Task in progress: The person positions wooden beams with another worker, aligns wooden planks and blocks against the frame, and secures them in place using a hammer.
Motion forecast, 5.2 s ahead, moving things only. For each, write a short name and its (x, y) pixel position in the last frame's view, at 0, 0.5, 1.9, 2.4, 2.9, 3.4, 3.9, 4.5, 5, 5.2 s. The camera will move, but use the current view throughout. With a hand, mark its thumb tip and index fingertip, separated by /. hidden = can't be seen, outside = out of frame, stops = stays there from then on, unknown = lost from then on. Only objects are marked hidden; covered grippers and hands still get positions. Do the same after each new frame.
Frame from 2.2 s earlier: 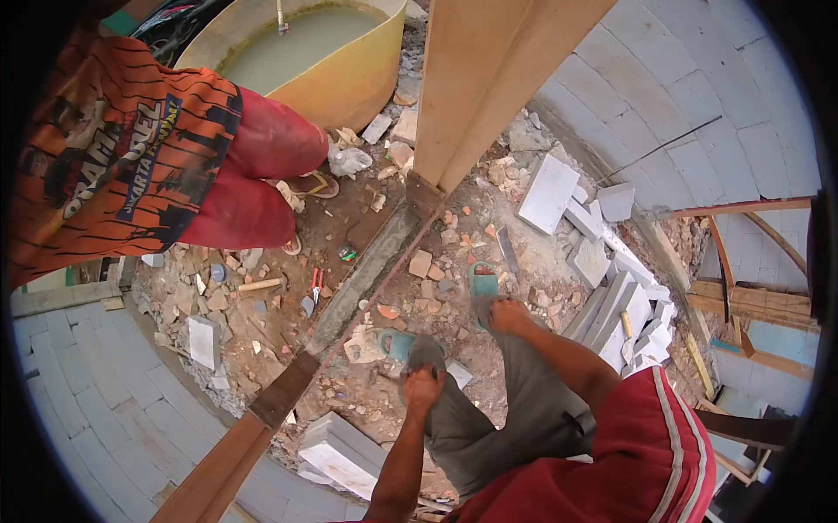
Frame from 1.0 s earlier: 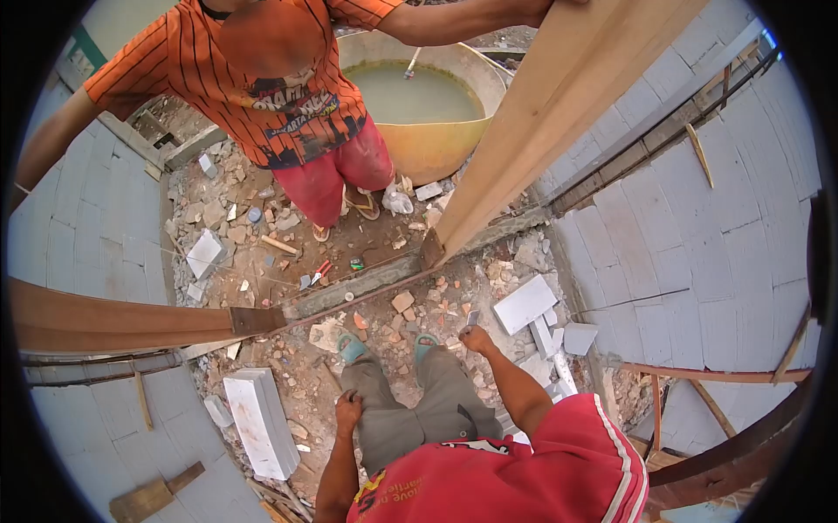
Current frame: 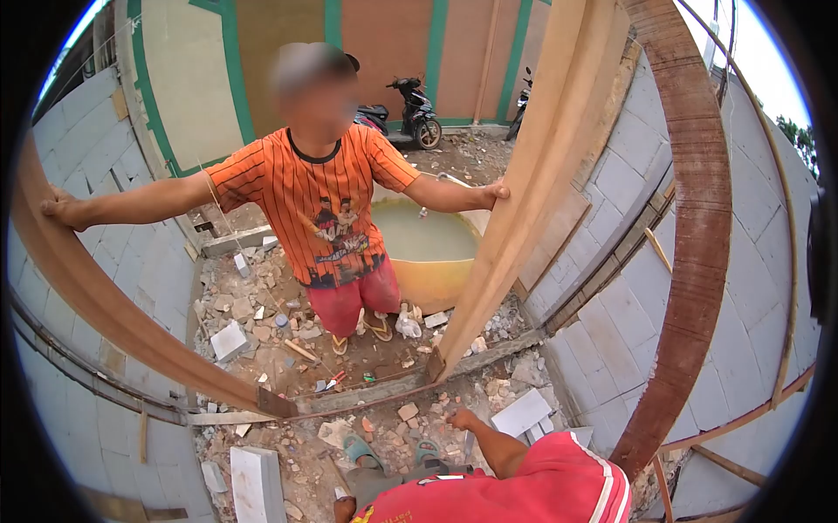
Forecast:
left hand: (351, 495)/(354, 500) (350, 496)/(351, 499) (361, 510)/(359, 507) (328, 493)/(327, 492) (151, 509)/(129, 502) unknown
right hand: (445, 422)/(448, 421) (442, 424)/(443, 422) (453, 413)/(453, 413) (446, 407)/(446, 408) (433, 408)/(433, 410) (438, 413)/(439, 414) (435, 415)/(435, 416) (293, 438)/(286, 420) (304, 429)/(293, 410) (316, 422)/(314, 420)

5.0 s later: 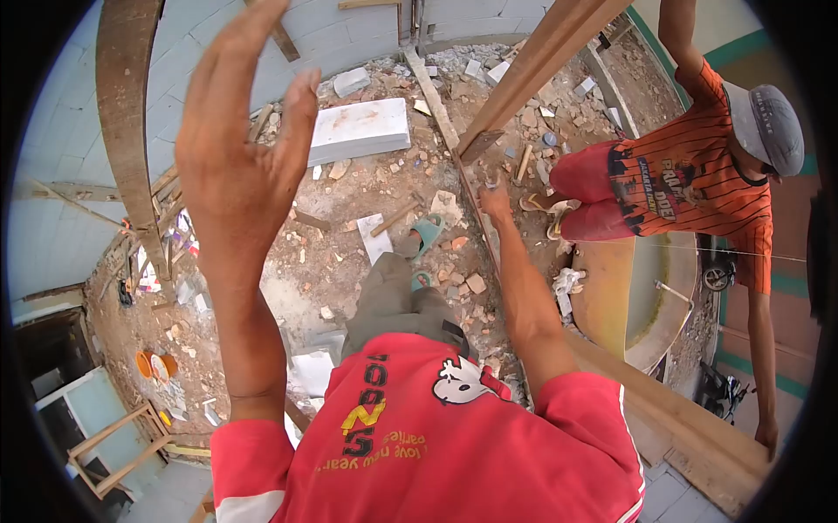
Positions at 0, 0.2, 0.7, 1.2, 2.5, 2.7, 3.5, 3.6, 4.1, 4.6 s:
left hand: (304, 74)/(295, 0) (339, 286)/(328, 268) (325, 322)/(327, 319) (268, 336)/(272, 341) (243, 359)/(252, 366) (235, 375)/(244, 380) (241, 379)/(245, 382) (220, 379)/(226, 382) (180, 379)/(187, 385) (135, 365)/(138, 371)
right hand: (481, 185)/(496, 170) (490, 199)/(490, 196) (454, 288)/(453, 288) (400, 238)/(400, 239) (175, 295)/(180, 292) (171, 304)/(176, 300) (144, 306)/(146, 304) (140, 301)/(142, 299) (139, 276)/(143, 274) (146, 282)/(151, 280)

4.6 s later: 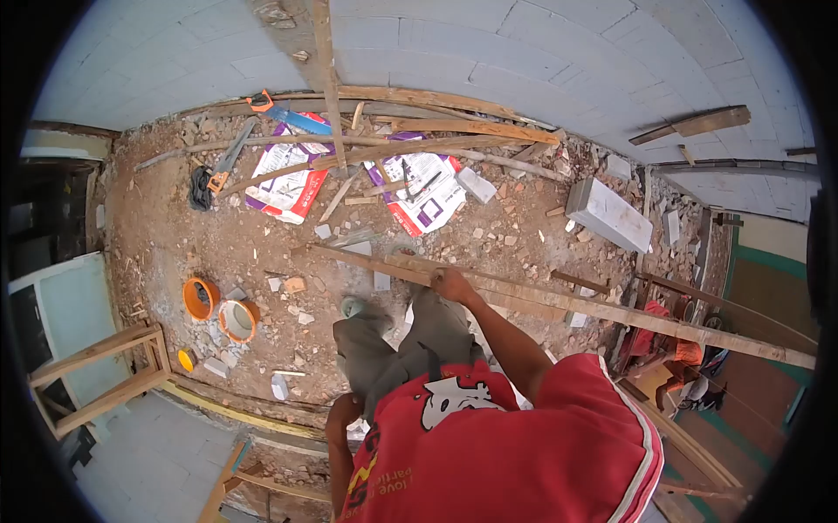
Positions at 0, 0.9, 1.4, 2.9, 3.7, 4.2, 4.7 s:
short orange-brown wooden plank: (478, 128) (478, 128) (476, 128) (434, 170) (454, 410) (443, 490) (467, 500)
left hand: (362, 400)/(358, 408) (414, 167)/(413, 164) (442, 131)/(445, 120) (350, 228)/(360, 217) (320, 393)/(347, 367) (389, 374)/(399, 355) (458, 450)/(466, 438)
right hand: (432, 280)/(434, 277) (455, 349)/(452, 354) (451, 343)/(447, 347) (422, 350)/(419, 348) (447, 463)/(455, 431) outside/(457, 514) outside/(474, 519)

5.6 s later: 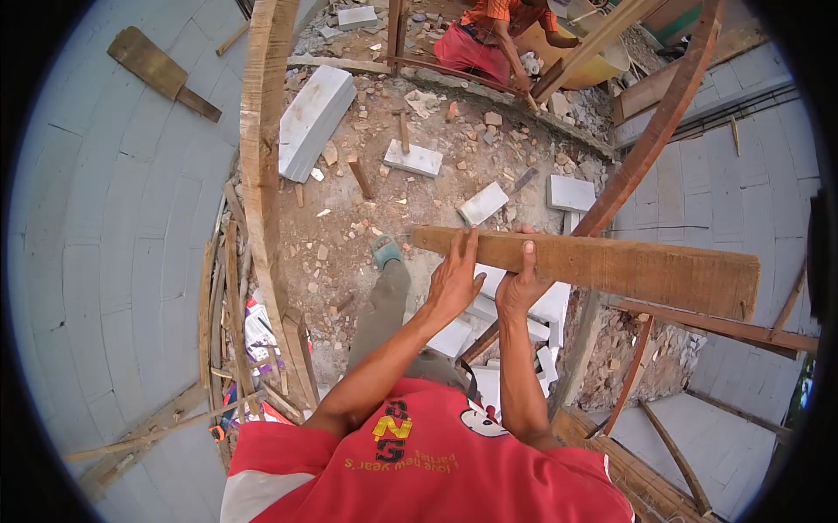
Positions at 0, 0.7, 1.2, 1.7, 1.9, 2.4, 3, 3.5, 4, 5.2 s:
short orange-brown wooden plank: (576, 261) (531, 87) (514, 61) (454, 133) (451, 150) (455, 176) stops
wooden-handled hammer: (403, 131) (403, 131) (403, 131) (403, 131) (403, 131) (404, 130) (401, 147) (410, 136) (417, 119) (417, 133)
left hand: (480, 273)/(472, 224) (468, 135)/(458, 102) (461, 131)/(450, 127) (413, 160)/(406, 162) (409, 158)/(401, 154) (405, 146)/(397, 141) (403, 166)/(398, 162) (411, 151)/(404, 153) (417, 136)/(410, 136) (415, 146)/(406, 146)
right hand: (528, 239)/(536, 228) (483, 89)/(504, 95) (500, 91)/(517, 81) (477, 157)/(482, 144) (474, 172)/(478, 160) (473, 195)/(476, 182) (467, 189)/(474, 180) stops

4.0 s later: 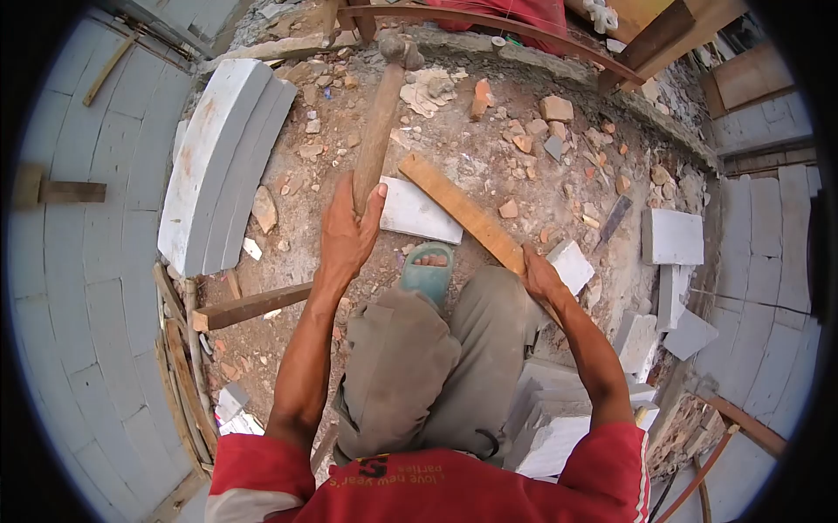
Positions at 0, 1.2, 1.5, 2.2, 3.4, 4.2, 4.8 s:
short orange-brown wooden plank: (482, 229) (486, 233) (488, 236) stops
wooden-handled hammer: (376, 135) (393, 167) (371, 128) (395, 184) (397, 196) (403, 143) (391, 117)
left hand: (382, 189)/(365, 187) (390, 205)/(372, 203) (387, 174)/(369, 173) (391, 211)/(374, 209) (391, 230)/(375, 227) (402, 184)/(380, 187) (401, 168)/(379, 172)

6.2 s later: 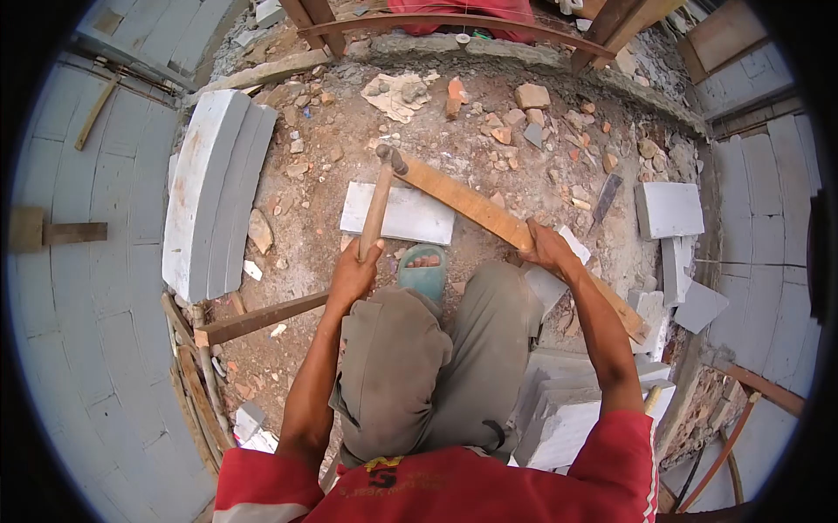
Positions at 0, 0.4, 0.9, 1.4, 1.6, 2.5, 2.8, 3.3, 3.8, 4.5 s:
short orange-brown wooden plank: (517, 234) (605, 119) (635, 128) (529, 217) (526, 225) (507, 226) (493, 230) (490, 234) stops
wooden-handled hammer: (376, 209) (357, 259) (359, 259) (357, 261) (357, 261) (360, 258) (347, 219) (374, 195) (375, 191) (364, 173)
left hand: (382, 243)/(374, 256) (364, 287)/(360, 294) (369, 290)/(362, 295) (367, 290)/(360, 295) (367, 291)/(360, 295) (368, 288)/(362, 296) (360, 250)/(359, 264) (376, 216)/(361, 227) (378, 214)/(359, 215) (369, 208)/(354, 216)
right hand: (523, 252)/(532, 227) (577, 124)/(604, 101) (672, 92)/(674, 100) (572, 209)/(564, 214) (562, 221)/(553, 229) (508, 245)/(520, 212) (501, 257)/(513, 232) (513, 246)/(513, 237) (508, 254)/(513, 243) (520, 252)/(521, 241)

